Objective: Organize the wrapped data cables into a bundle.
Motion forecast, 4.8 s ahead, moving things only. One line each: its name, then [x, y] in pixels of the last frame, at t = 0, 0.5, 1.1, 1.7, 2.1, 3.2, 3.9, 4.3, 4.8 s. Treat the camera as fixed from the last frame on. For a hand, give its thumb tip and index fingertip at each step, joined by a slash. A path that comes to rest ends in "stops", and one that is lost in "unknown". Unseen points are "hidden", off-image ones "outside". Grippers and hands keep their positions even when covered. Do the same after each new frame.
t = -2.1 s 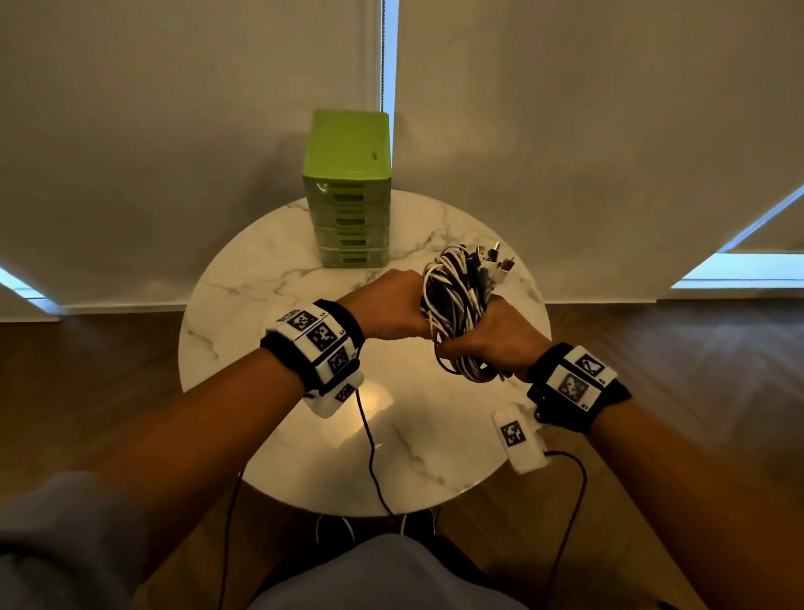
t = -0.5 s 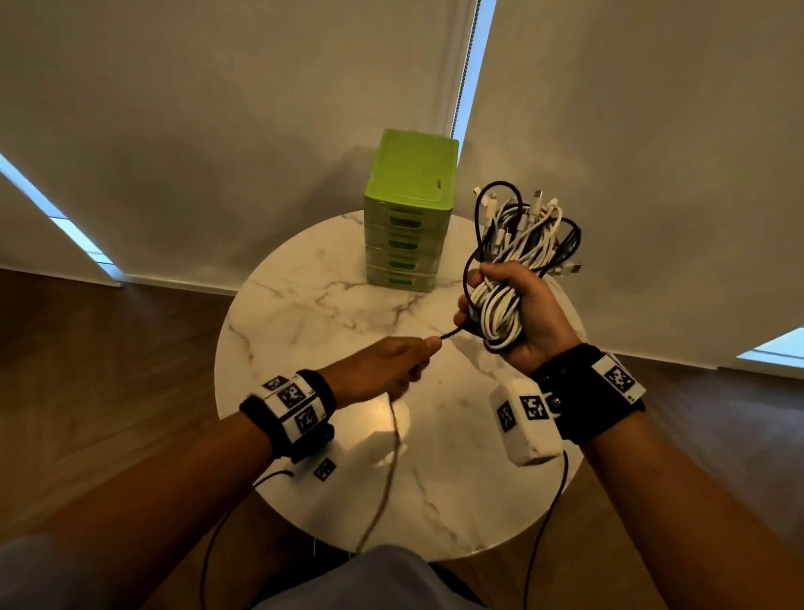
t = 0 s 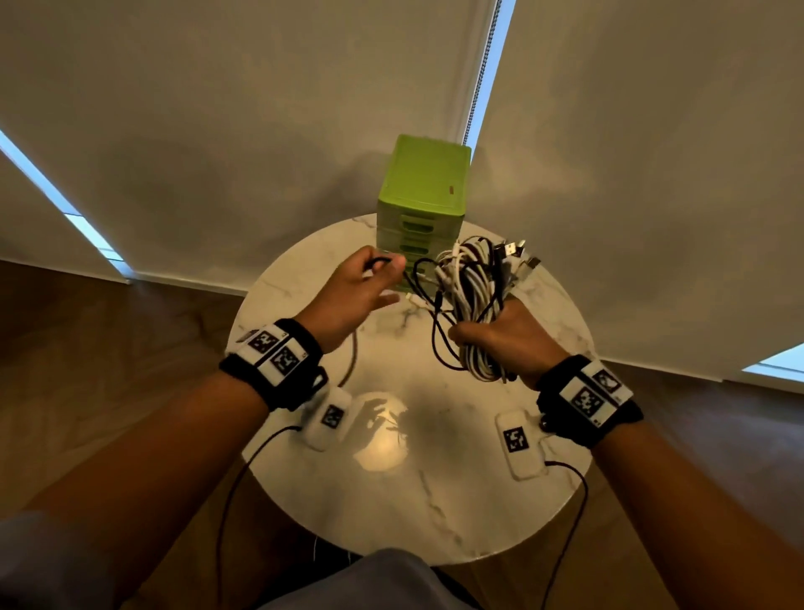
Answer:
bundle of black and white data cables: [476, 306] [461, 296] [456, 292] [502, 279] [483, 287] [452, 320] [440, 302] [428, 295] [408, 305]
left hand: [402, 263]/[394, 275] [404, 214]/[409, 218] [427, 234]/[432, 243] [434, 297]/[434, 289] [439, 335]/[432, 365] [419, 333]/[412, 329] [409, 245]/[409, 247] [446, 277]/[421, 243] [406, 261]/[409, 230]
right hand: [453, 328]/[457, 315] [424, 320]/[432, 286] [418, 329]/[423, 283] [466, 297]/[466, 295] [461, 273]/[450, 283] [435, 342]/[422, 327] [420, 328]/[416, 304] [406, 331]/[422, 285] [389, 340]/[388, 319]

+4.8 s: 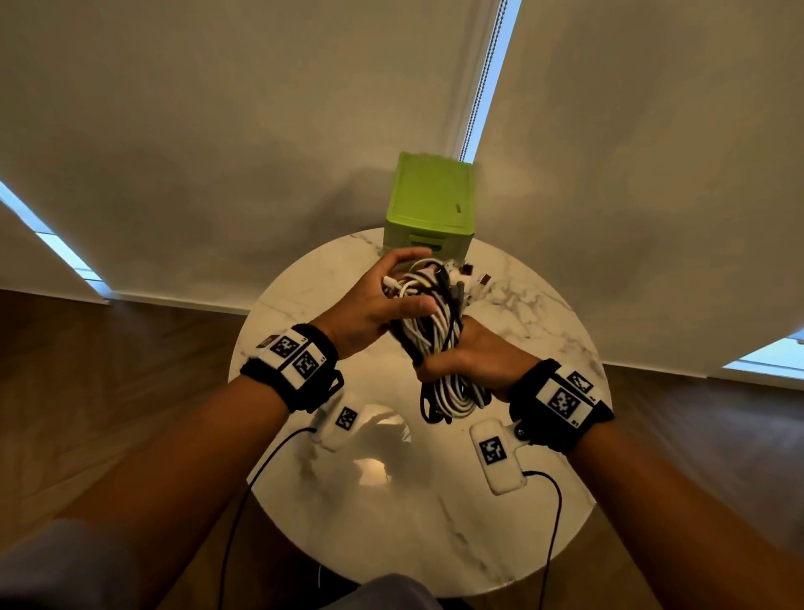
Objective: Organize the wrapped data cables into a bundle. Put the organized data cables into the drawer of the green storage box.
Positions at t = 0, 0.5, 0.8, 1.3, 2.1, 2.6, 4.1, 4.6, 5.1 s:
bundle of black and white data cables: [437, 337] [408, 349] [443, 318] [476, 313] [473, 326] [458, 359] [408, 322] stops
translucent drawer with green handle: [412, 300] [412, 300] [412, 300] [412, 300] [411, 313] [406, 339] stops
left hand: [442, 296]/[431, 257] [423, 326]/[429, 282] [440, 298]/[443, 262] [401, 306]/[406, 310] [406, 324]/[418, 330] [399, 377]/[412, 381] [418, 317]/[432, 311] [415, 313]/[428, 298] [411, 324]/[425, 311]
right hand: [418, 373]/[415, 351] [383, 380]/[380, 340] [417, 343]/[417, 304] [455, 337]/[457, 312] [454, 348]/[454, 327] [440, 380]/[440, 358] [389, 328]/[404, 320] [419, 333]/[432, 309] [404, 330]/[429, 307]

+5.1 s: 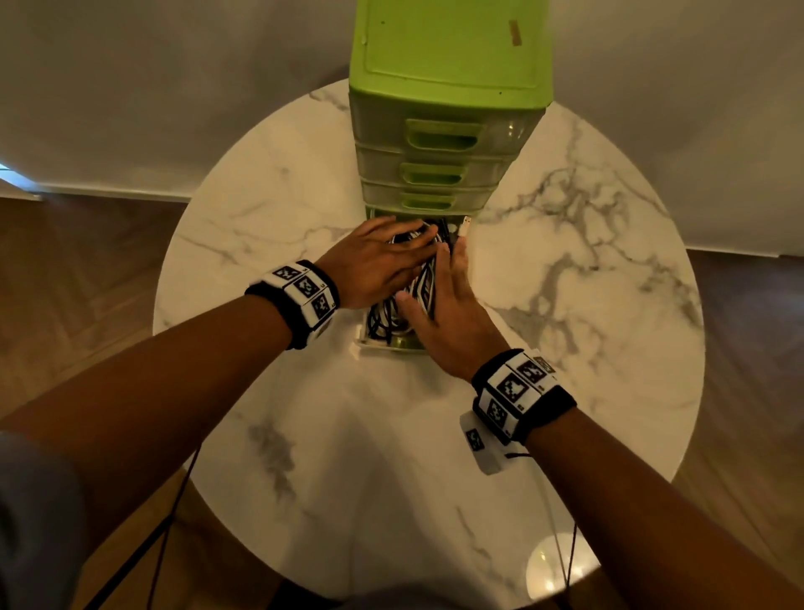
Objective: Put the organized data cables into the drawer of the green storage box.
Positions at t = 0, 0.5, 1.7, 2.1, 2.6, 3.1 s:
bundle of black and white data cables: [410, 284] [408, 278] [417, 253] [422, 224] [422, 224] hidden
translucent drawer with green handle: [408, 292] [408, 292] [419, 267] [420, 245] [419, 237] [418, 224]
left hand: [416, 272]/[438, 242] [392, 247]/[416, 226] [396, 215]/[368, 157] [391, 207]/[366, 151] [382, 251]/[363, 189] [384, 220]/[362, 201]
right hand: [403, 291]/[446, 242] [387, 287]/[423, 227] [435, 306]/[428, 258] [447, 259]/[447, 241] [457, 250]/[481, 195] [470, 221]/[478, 201]

